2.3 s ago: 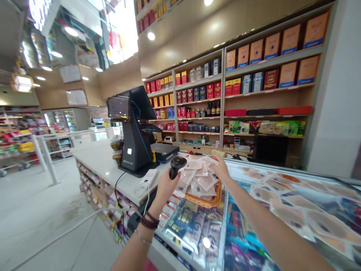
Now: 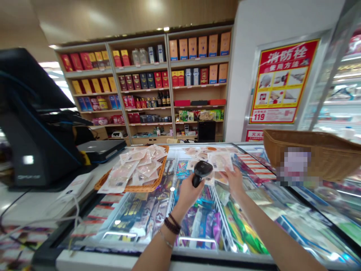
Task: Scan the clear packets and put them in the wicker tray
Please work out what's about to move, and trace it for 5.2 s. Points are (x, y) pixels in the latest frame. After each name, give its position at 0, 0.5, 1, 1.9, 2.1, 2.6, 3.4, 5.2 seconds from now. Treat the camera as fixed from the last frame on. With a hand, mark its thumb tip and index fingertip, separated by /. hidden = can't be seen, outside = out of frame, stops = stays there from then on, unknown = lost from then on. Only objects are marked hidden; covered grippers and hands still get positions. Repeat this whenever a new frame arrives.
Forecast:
black handheld barcode scanner: (201, 171) (155, 156) (105, 162) (182, 159) (194, 165) (197, 168) (198, 169) (103, 160)
clear flat packet: (222, 162) (195, 158) (136, 152) hidden hidden hidden hidden hidden
clear flat packet: hidden hidden hidden (216, 164) (219, 166) (217, 162) (204, 159) (139, 152)
left hand: (203, 180)/(201, 181) (157, 164)/(157, 164) (109, 168)/(109, 172) (185, 167)/(183, 171) (196, 172)/(194, 176) (199, 177)/(197, 180) (200, 177)/(198, 180) (108, 165)/(106, 171)
right hand: (222, 165)/(228, 166) (197, 157)/(202, 157) (146, 147)/(149, 147) (219, 161)/(220, 162) (220, 169)/(224, 169) (222, 164)/(225, 163) (211, 162)/(210, 165) (147, 147)/(148, 147)

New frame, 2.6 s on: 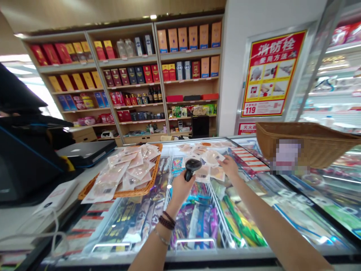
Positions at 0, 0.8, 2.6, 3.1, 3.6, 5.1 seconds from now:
black handheld barcode scanner: (192, 166) (193, 167) (84, 165) (145, 160) (193, 163) (198, 167)
clear flat packet: (212, 157) (199, 157) (129, 153) hidden hidden hidden
clear flat packet: (217, 173) hidden hidden hidden (216, 170) (220, 163)
left hand: (194, 175)/(192, 178) (195, 176)/(193, 179) (91, 171)/(89, 178) (148, 169)/(146, 174) (195, 171)/(192, 175) (201, 177)/(198, 178)
right hand: (217, 160)/(220, 158) (206, 159)/(205, 162) (137, 147)/(139, 147) (190, 151)/(191, 152) (215, 174)/(218, 168) (221, 162)/(224, 160)

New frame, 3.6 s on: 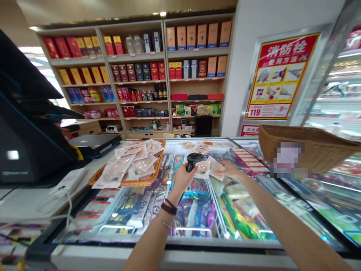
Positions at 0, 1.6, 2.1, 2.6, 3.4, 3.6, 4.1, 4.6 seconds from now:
black handheld barcode scanner: (194, 160) (199, 164) (157, 151) (99, 156) (167, 154) (186, 157) (193, 164) (195, 166)
clear flat packet: (215, 168) (220, 161) (202, 149) (144, 145) hidden hidden hidden hidden
clear packet with round brownish item: (201, 170) (201, 170) (201, 170) (201, 170) (200, 171) (203, 176) (205, 174) (214, 162)
left hand: (196, 167)/(193, 171) (201, 173)/(199, 174) (159, 159)/(158, 160) (103, 163)/(102, 169) (170, 161)/(167, 165) (188, 165)/(185, 169) (196, 171)/(192, 174) (197, 173)/(196, 176)
right hand: (215, 172)/(218, 166) (221, 161)/(225, 159) (203, 150)/(204, 146) (145, 143)/(147, 139) (197, 168)/(200, 164) (205, 172)/(206, 166) (203, 179)/(203, 169) (215, 159)/(214, 162)

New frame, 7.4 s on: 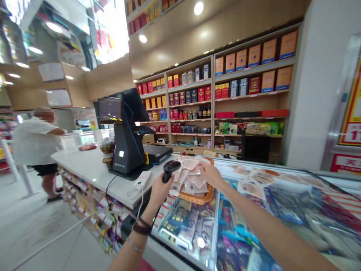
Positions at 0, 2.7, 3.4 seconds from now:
black handheld barcode scanner: (170, 169) (251, 193) (257, 195)
clear flat packet: (251, 189) hidden (268, 185)
left hand: (173, 175)/(171, 180) (253, 202)/(250, 205) (260, 206)/(255, 209)

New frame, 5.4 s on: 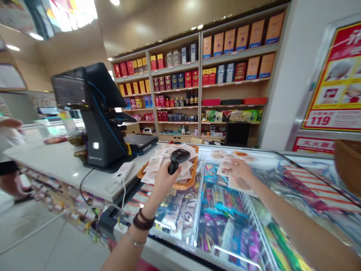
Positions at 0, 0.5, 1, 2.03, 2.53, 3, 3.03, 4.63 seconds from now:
black handheld barcode scanner: (178, 158) (233, 172) (242, 178) (221, 165) (170, 148) (155, 154) (155, 154) (219, 172)
clear flat packet: hidden (248, 177) (251, 176) (250, 169) (196, 147) (175, 151) (175, 151) hidden
left hand: (181, 167)/(178, 170) (235, 181)/(231, 186) (247, 188)/(241, 192) (224, 175)/(220, 177) (173, 156)/(172, 160) (159, 160)/(156, 167) (159, 160)/(156, 167) (222, 179)/(220, 183)

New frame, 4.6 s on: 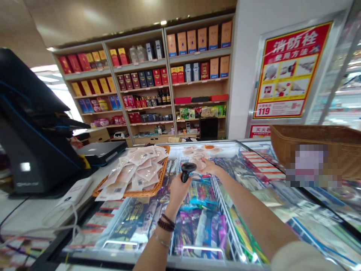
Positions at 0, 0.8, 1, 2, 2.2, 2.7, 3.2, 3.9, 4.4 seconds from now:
black handheld barcode scanner: (187, 169) (189, 166) (190, 168) (183, 165) (160, 158) (101, 170) (152, 169) (185, 169) (191, 170)
clear packet with round beige item: hidden (207, 163) (206, 163) (203, 164) (191, 157) hidden hidden (145, 177) (145, 177)
clear flat packet: hidden hidden hidden hidden hidden (201, 166) (200, 161) (206, 156) (207, 162)
left hand: (190, 176)/(188, 180) (192, 175)/(190, 178) (193, 175)/(192, 178) (186, 174)/(184, 176) (163, 167)/(162, 170) (109, 177)/(106, 185) (157, 176)/(154, 183) (188, 176)/(186, 180) (193, 178)/(191, 182)

